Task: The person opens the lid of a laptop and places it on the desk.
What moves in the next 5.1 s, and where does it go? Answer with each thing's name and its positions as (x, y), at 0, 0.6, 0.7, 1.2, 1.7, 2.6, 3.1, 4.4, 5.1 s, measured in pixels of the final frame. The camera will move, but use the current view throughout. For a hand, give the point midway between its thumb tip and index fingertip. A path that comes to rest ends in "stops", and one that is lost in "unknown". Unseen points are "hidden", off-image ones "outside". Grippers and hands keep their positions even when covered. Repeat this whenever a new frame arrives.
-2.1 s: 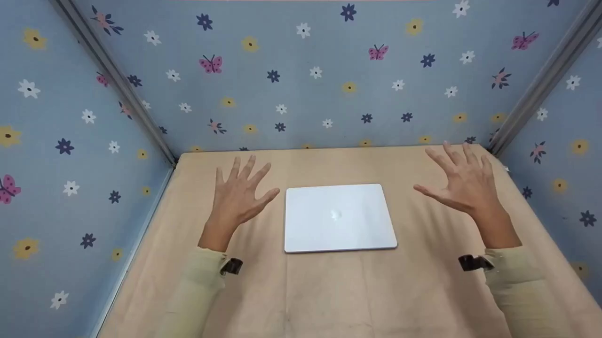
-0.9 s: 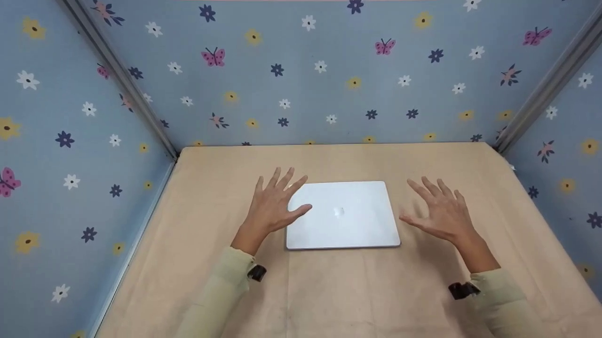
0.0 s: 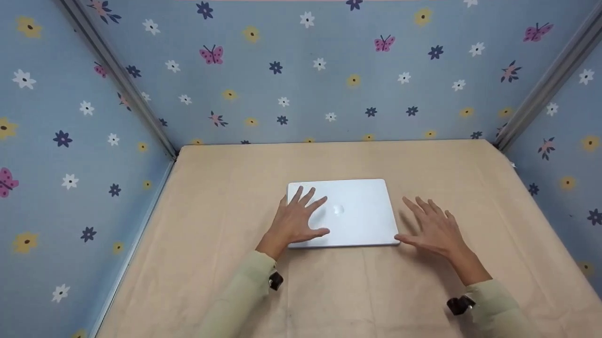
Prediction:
left hand: (321, 209) (328, 220) (328, 221) (330, 225) (332, 224) (330, 224) (331, 223) stops
right hand: (393, 213) (387, 224) stops

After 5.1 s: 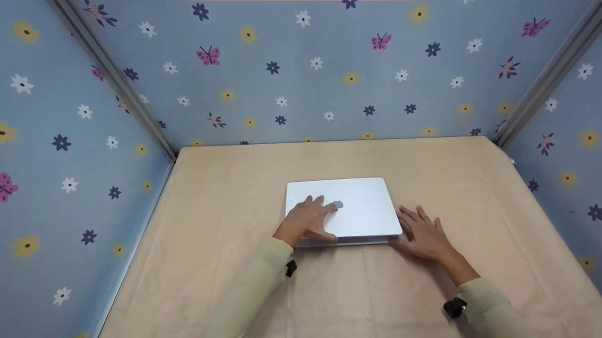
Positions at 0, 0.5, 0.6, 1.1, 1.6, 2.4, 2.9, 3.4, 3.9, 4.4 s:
left hand: (330, 218) (331, 216) (330, 215) (330, 214) (330, 212) (330, 209) (329, 207) (330, 203) (329, 201) (329, 198)

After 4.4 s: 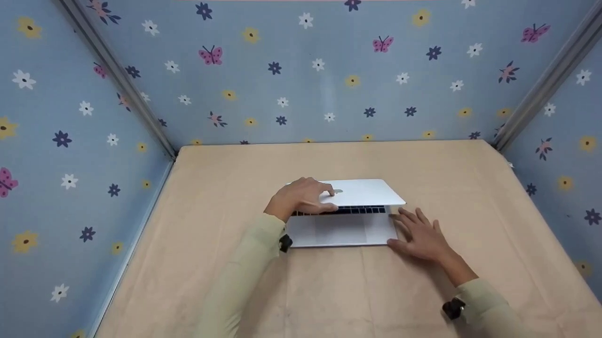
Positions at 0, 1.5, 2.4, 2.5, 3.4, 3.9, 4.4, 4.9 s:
left hand: (329, 198) (328, 181) (327, 173) (326, 173) (318, 163) (321, 163) (318, 168) (314, 173)

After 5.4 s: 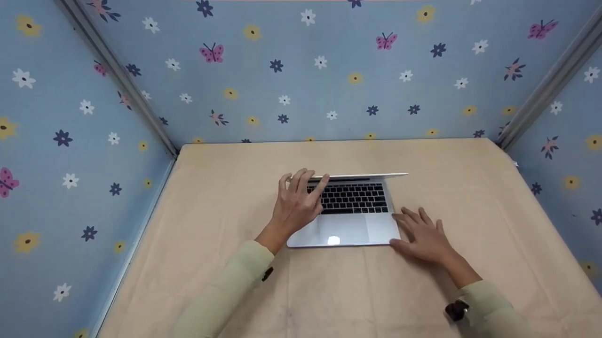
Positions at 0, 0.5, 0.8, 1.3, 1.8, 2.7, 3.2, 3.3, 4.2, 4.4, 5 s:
silver laptop: (343, 196) (344, 196) (344, 195) (344, 192) (342, 189) (341, 184) stops
left hand: (316, 180) (317, 181) (316, 178) (319, 174) (322, 167) (323, 151) (320, 143) (319, 141) (320, 135) stops

